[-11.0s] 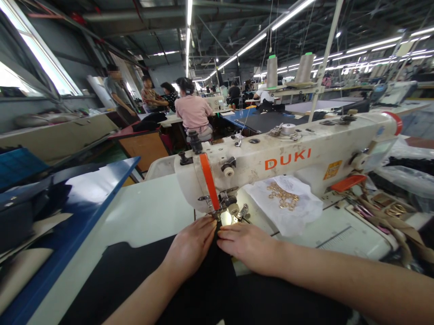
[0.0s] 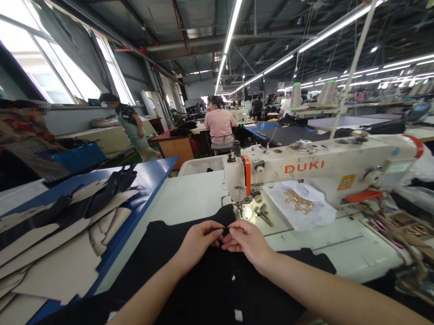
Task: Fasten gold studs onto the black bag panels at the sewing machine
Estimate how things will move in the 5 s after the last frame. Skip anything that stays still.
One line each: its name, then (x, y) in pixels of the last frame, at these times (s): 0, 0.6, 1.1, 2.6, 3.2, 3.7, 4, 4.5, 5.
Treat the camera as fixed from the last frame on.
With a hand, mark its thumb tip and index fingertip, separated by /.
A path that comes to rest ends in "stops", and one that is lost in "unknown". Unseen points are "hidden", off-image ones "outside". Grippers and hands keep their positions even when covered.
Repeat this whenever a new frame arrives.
small black fabric tab: (226, 232) (218, 212) (220, 214) (225, 223) (227, 224) (229, 230) (229, 230) (228, 231) (225, 234)
small gold ring fitting: hidden hidden hidden (242, 228) (232, 222) (233, 231) (231, 229) (229, 231) (229, 233)
left hand: (224, 229)/(225, 229) (221, 216)/(219, 222) (224, 216)/(221, 222) (225, 222)/(225, 224) (226, 222)/(227, 225) (229, 227)/(228, 234) (230, 231)/(228, 235) (227, 224)/(226, 230) (230, 236)/(227, 232)
right hand: (226, 225)/(228, 229) (283, 196)/(277, 197) (281, 197)/(283, 196) (241, 226)/(243, 226) (232, 223)/(231, 222) (232, 228)/(233, 229) (233, 230)/(230, 228) (229, 230)/(232, 232) (227, 232)/(231, 233)

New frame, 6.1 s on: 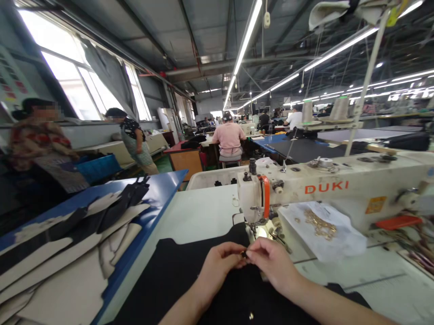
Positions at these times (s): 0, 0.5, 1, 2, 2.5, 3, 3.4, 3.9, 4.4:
black bag panel: (234, 309) (234, 309) (234, 309) outside outside outside outside stops
small black fabric tab: (244, 255) (246, 252) (247, 252) (257, 256) (255, 251) stops
left hand: (245, 257)/(247, 251) (248, 256)/(246, 254) (249, 255)/(246, 254) (248, 264)/(248, 237) (251, 272)/(250, 245) (252, 252)/(255, 259) stops
right hand: (247, 252)/(250, 258) (251, 254)/(251, 254) (251, 253)/(248, 255) (258, 258)/(261, 261) (253, 253)/(256, 258) (253, 250)/(257, 259) (263, 250)/(258, 254) (262, 259)/(261, 262) (272, 283)/(267, 281)

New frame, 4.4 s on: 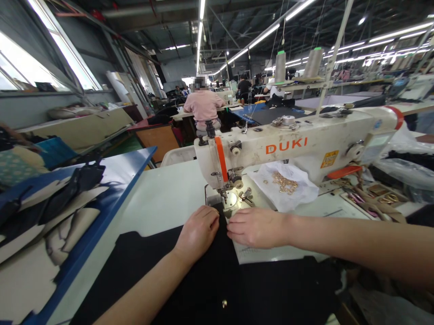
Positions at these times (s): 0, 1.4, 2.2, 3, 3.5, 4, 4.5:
black bag panel: (207, 300) (205, 301) (205, 302) (207, 300) (207, 300) (206, 293) (208, 280)
right hand: (233, 239)/(231, 238) (227, 222)/(224, 222) (227, 221)/(224, 220) (228, 220)/(224, 220) (232, 237)/(230, 234) (226, 241)/(221, 238) (229, 245)/(221, 241)

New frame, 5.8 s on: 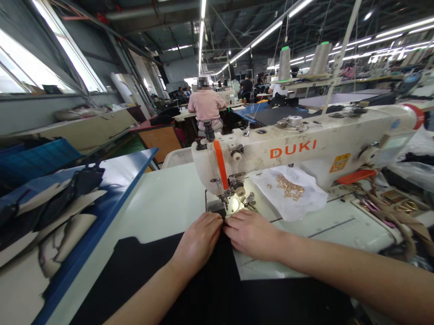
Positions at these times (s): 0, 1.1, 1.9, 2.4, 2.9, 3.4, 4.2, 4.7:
black bag panel: (207, 307) (215, 279) (213, 278) (213, 278) (212, 284) (212, 279) (216, 263) (216, 262)
small black fabric tab: (224, 222) (227, 208) (227, 206) (227, 207) (226, 209) (227, 211) (227, 207) (226, 206)
left hand: (221, 226)/(228, 224) (224, 211)/(229, 209) (226, 209)/(230, 209) (225, 210)/(230, 209) (224, 211)/(229, 208) stops
right hand: (229, 240)/(228, 236) (232, 220)/(232, 220) (230, 220)/(232, 220) (231, 220)/(232, 220) (233, 232)/(226, 225) (233, 234)/(226, 227) (232, 230)/(226, 224) (231, 229)/(225, 222)

